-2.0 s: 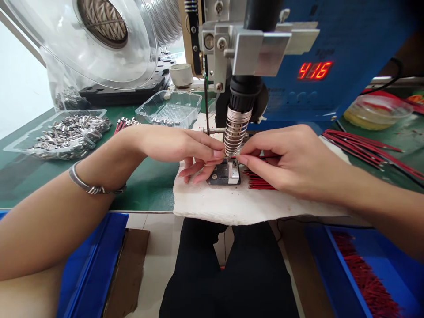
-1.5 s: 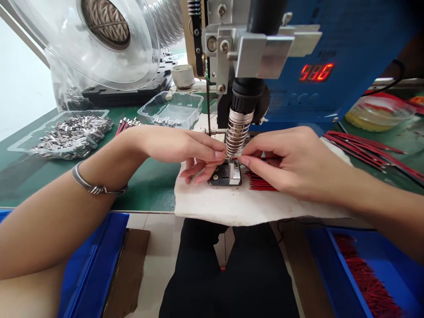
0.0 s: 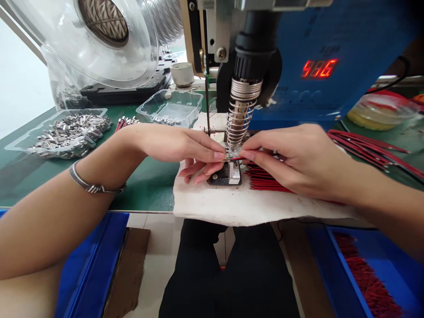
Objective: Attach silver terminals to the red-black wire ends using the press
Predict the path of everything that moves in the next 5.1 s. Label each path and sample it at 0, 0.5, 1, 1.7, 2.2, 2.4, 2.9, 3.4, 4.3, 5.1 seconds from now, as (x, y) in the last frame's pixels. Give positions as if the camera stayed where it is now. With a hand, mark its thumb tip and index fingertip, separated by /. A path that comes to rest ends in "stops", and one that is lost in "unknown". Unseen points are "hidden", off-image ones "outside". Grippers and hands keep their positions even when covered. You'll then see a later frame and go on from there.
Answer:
left hand: (232, 164)/(205, 181) (236, 170)/(206, 183) (232, 164)/(204, 180) (222, 153)/(186, 157) unknown

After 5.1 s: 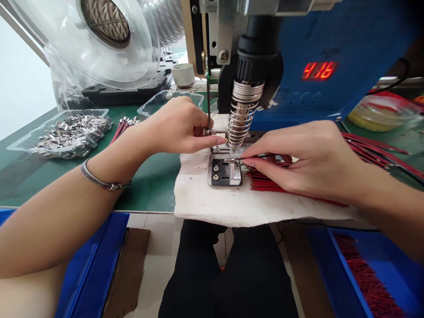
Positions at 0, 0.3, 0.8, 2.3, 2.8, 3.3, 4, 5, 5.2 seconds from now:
red-black wire: (273, 158) (273, 159) (273, 159) (138, 170) (135, 173) (124, 141) hidden hidden hidden
silver terminal: (229, 161) (228, 161) (228, 160) (155, 128) (153, 140) hidden hidden hidden hidden
left hand: (220, 140)/(195, 142) (220, 138)/(197, 143) (220, 138)/(196, 142) (148, 153)/(142, 165) (148, 159)/(138, 170) (133, 136)/(120, 148) (98, 131)/(70, 130) (94, 138)/(68, 139) (91, 125)/(78, 117)
right hand: (248, 157)/(241, 168) (247, 157)/(239, 168) (247, 158)/(240, 170) (264, 168)/(271, 171) (269, 168)/(275, 174) (269, 169)/(274, 175) (266, 165)/(264, 172) (246, 156)/(239, 161) (243, 158)/(240, 162)

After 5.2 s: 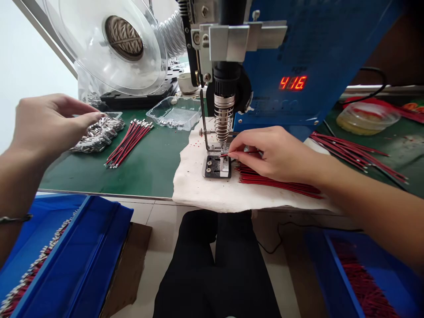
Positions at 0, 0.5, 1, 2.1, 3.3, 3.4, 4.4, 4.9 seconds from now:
silver terminal: (104, 115) (188, 163) (197, 168) (215, 148) (220, 153) stops
left hand: (109, 125)/(99, 119) (183, 161)/(189, 170) (189, 165)/(194, 171) (218, 166)/(191, 161) (220, 160)/(197, 164) (219, 161)/(197, 165) (217, 157)/(200, 164) (219, 160)/(197, 164)

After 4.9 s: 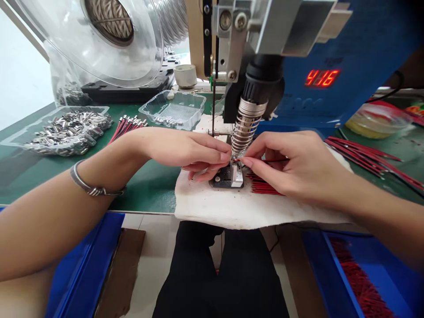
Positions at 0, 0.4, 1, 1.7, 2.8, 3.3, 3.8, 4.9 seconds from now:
red-black wire: (274, 161) (272, 161) (272, 161) (272, 161) (342, 168) (383, 136) (379, 153) hidden
silver terminal: (233, 159) (233, 160) (232, 160) (234, 160) (157, 87) (175, 111) (178, 124) hidden
left hand: (230, 168)/(205, 173) (228, 161)/(208, 175) (228, 162)/(208, 175) (230, 169)/(206, 175) (158, 86)/(148, 108) (173, 113)/(171, 113) (173, 122)/(157, 122) (152, 80)/(141, 93)
right hand: (245, 159)/(247, 168) (245, 159)/(248, 168) (245, 159)/(248, 168) (245, 159)/(246, 167) (317, 169)/(307, 176) (370, 135)/(356, 131) (354, 148)/(347, 142) (294, 174)/(283, 170)

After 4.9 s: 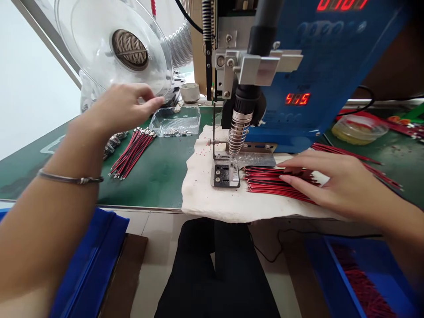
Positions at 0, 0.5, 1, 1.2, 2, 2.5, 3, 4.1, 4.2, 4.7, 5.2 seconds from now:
red-black wire: hidden hidden hidden hidden hidden (282, 167) (269, 157) (264, 163) stops
silver terminal: hidden (105, 144) (129, 117) (184, 153) (202, 179) (215, 171) (224, 168) (229, 162) stops
left hand: (166, 101)/(155, 109) (113, 150)/(98, 148) (146, 149)/(143, 146) (188, 159)/(180, 156) (205, 179)/(196, 184) (216, 187)/(210, 178) (231, 187)/(211, 183) (229, 171)/(212, 175) (231, 174)/(215, 174) (230, 176)/(209, 179) (229, 173)/(211, 174)
right hand: (283, 176)/(275, 172) (266, 175)/(258, 179) (263, 173)/(267, 180) (265, 173)/(267, 179) (264, 172)/(267, 178) (261, 171)/(266, 178) (241, 165)/(242, 168) stops

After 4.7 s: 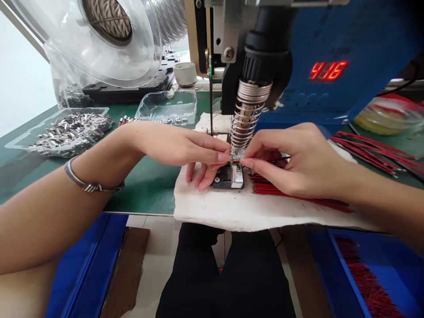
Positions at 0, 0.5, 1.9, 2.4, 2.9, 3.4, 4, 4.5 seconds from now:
left hand: (232, 175)/(206, 180) (231, 171)/(208, 174) (227, 170)/(213, 170) (228, 167)/(213, 171) (222, 175)/(212, 168) (226, 164)/(208, 175) (231, 163)/(209, 180) (232, 165)/(211, 181)

